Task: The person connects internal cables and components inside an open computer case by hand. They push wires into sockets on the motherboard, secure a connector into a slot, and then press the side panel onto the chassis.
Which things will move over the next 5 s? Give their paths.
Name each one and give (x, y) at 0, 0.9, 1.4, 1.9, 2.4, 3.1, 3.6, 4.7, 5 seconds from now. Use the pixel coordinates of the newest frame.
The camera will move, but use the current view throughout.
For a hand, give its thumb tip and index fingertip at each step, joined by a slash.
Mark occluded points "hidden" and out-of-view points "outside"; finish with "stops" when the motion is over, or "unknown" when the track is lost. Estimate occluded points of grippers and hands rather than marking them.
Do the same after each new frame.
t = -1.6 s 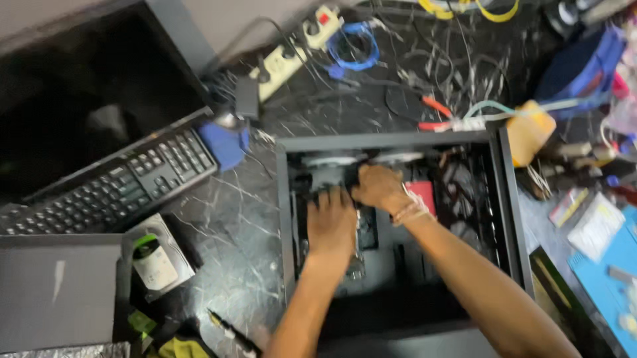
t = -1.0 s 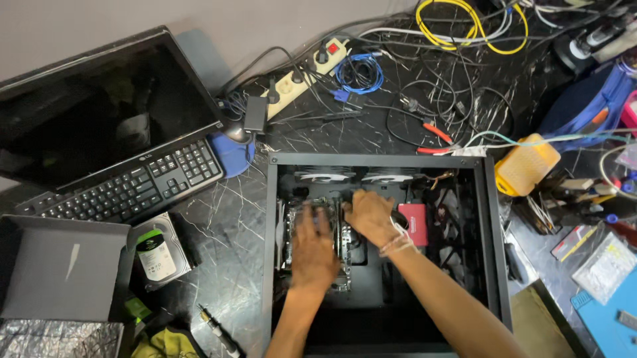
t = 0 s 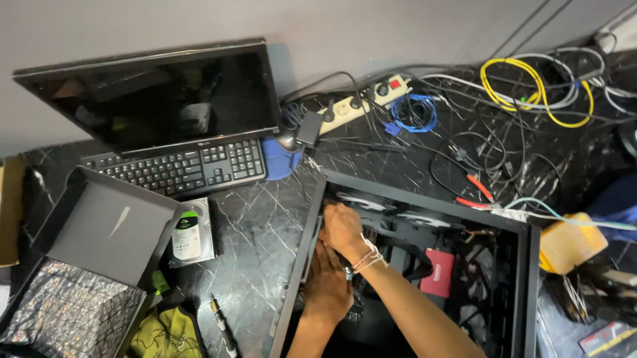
flat black power cable with connector: (408, 257) (408, 257) (408, 257) (406, 261) (406, 260) (412, 270) (411, 267) (415, 269) (431, 283)
left hand: (348, 283)/(326, 245) (373, 324)/(366, 282) (347, 287)/(356, 258) (346, 262)/(358, 239) (343, 261)/(354, 248) (349, 257)/(362, 231) (353, 265)/(364, 240) (378, 320)/(378, 313) (434, 294)/(443, 262)
right hand: (331, 229)/(332, 222) (401, 305)/(389, 296) (416, 338)/(413, 347) (389, 299)/(380, 295) (386, 303)/(376, 301) (394, 315)/(384, 309) (393, 304)/(388, 306) (401, 336)/(402, 323) (422, 307)/(437, 283)

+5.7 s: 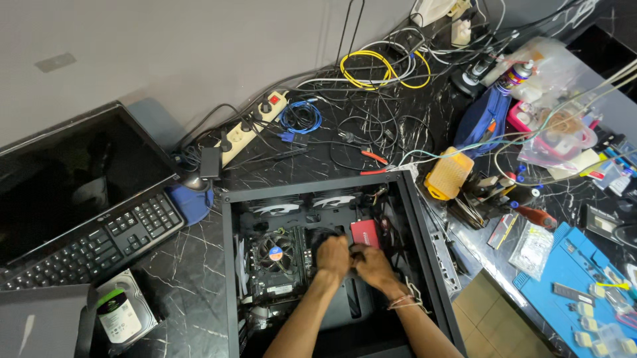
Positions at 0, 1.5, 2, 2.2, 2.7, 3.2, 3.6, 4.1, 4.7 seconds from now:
flat black power cable with connector: (343, 244) (306, 230) (300, 230) (300, 231) (303, 230) (303, 230) (301, 231) (304, 232) (310, 236)
left hand: (342, 248)/(342, 248) (295, 255)/(297, 239) (292, 255)/(296, 240) (292, 252)/(296, 239) (296, 252)/(296, 240) (297, 251)/(297, 240) (293, 253)/(295, 242) (295, 248)/(297, 241) (288, 256)/(285, 229)
right hand: (354, 257)/(348, 253) (310, 241)/(313, 245) (301, 233)/(317, 234) (300, 234)/(314, 234) (302, 236)/(315, 234) (304, 236)/(313, 236) (301, 237)/(311, 238) (299, 242)/(311, 242) (311, 240)/(322, 246)

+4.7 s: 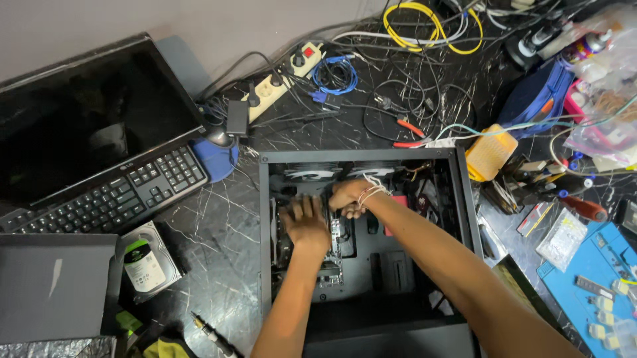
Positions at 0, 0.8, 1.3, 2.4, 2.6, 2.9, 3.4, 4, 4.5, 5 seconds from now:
flat black power cable with connector: (333, 207) (331, 203) (329, 202) (362, 204) (364, 207) (367, 215) (370, 215) (369, 212) (372, 212) (365, 214)
left hand: (316, 226)/(314, 198) (313, 233)/(313, 196) (312, 233)/(312, 197) (389, 223)/(370, 190) (380, 213)/(373, 204) (382, 223)/(373, 210) (366, 240)/(355, 227) (365, 228)/(354, 227) (361, 222)/(350, 223) (359, 232)/(351, 228)
right hand: (334, 210)/(345, 218) (327, 211)/(338, 211) (329, 207)/(339, 214) (373, 204)/(369, 209) (375, 208)/(369, 200) (376, 208)/(377, 217) (375, 212)/(376, 211) (379, 222)/(377, 210) (380, 214)/(373, 211) (369, 222)/(366, 212)

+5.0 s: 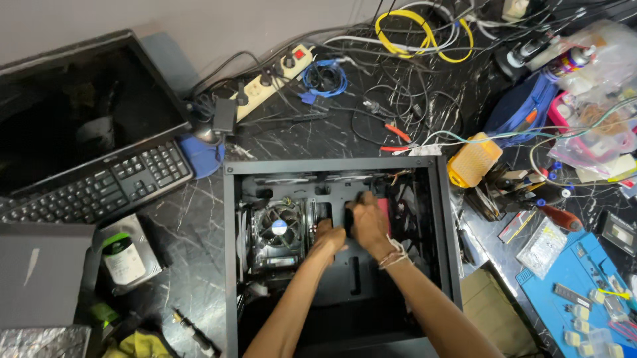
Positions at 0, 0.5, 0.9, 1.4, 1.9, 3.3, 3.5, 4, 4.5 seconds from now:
black computer case: (338, 262) (338, 262) (338, 262) (338, 262) (338, 262) (325, 303) (329, 306) outside outside
flat black power cable with connector: (349, 214) (342, 217) (341, 216) (335, 223) (334, 225) hidden hidden hidden hidden
left hand: (343, 231)/(337, 228) (332, 235)/(325, 229) (332, 237)/(326, 230) (331, 241)/(326, 231) (336, 241)/(324, 232) (341, 226)/(324, 212) (341, 214)/(336, 201) (452, 251)/(423, 238) outside
right hand: (352, 222)/(350, 212) (350, 230)/(341, 210) (344, 233)/(339, 211) (334, 226)/(337, 208) (330, 234)/(334, 231) (430, 216)/(448, 175) (433, 212)/(451, 170) (531, 272)/(603, 239) outside

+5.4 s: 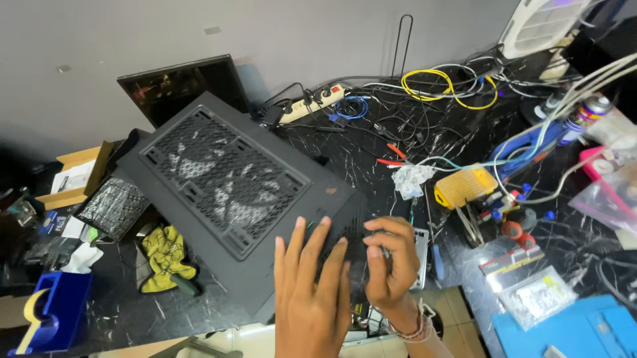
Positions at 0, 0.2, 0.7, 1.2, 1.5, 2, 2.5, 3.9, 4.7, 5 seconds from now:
black computer case: (244, 204) (258, 192) (217, 196) (205, 218) stops
bundle of black cables: hidden hidden (293, 190) (301, 199) (302, 204) (294, 209) (296, 216) (294, 197) (273, 198) (278, 204)
left hand: (344, 267)/(346, 244) (397, 196)/(390, 184) (327, 250)/(324, 260) (370, 250)/(368, 270) (373, 236)/(362, 234) (341, 221)/(297, 226) (312, 225)/(313, 229) (310, 203)/(291, 201) (309, 208)/(285, 208) (311, 207)/(295, 204)
right hand: (379, 246)/(368, 242) (410, 180)/(400, 182) (305, 191)/(295, 166) (294, 208)/(289, 193) (306, 204)/(301, 195) (297, 190)/(278, 198) (291, 203)/(287, 208) (295, 190)/(288, 196) (270, 195)/(260, 184) (266, 193)/(264, 190)

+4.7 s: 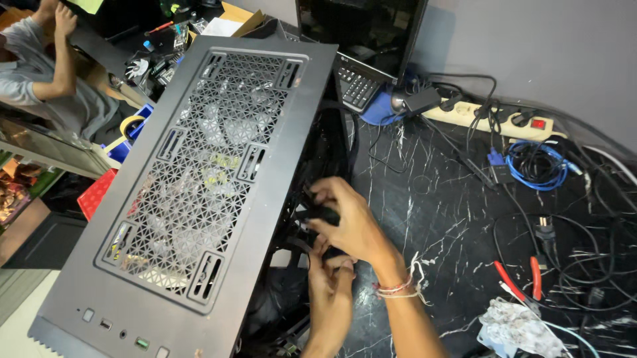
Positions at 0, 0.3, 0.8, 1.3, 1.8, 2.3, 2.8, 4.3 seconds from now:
black computer case: (209, 204) (209, 204) (209, 204) (209, 204) (208, 216) (235, 215) (297, 229) (374, 241)
bundle of black cables: (318, 221) (313, 236) hidden hidden hidden hidden hidden hidden
left hand: (346, 267)/(326, 237) (345, 274)/(335, 249) (331, 286)/(338, 307) outside outside/(15, 281) (234, 201)/(243, 182) (270, 239)/(280, 231) (371, 248)/(374, 240)
right hand: (314, 220)/(312, 200) (307, 217)/(308, 213) (344, 287)/(337, 282) outside outside (65, 256)/(43, 256) (143, 337)/(166, 298) outside

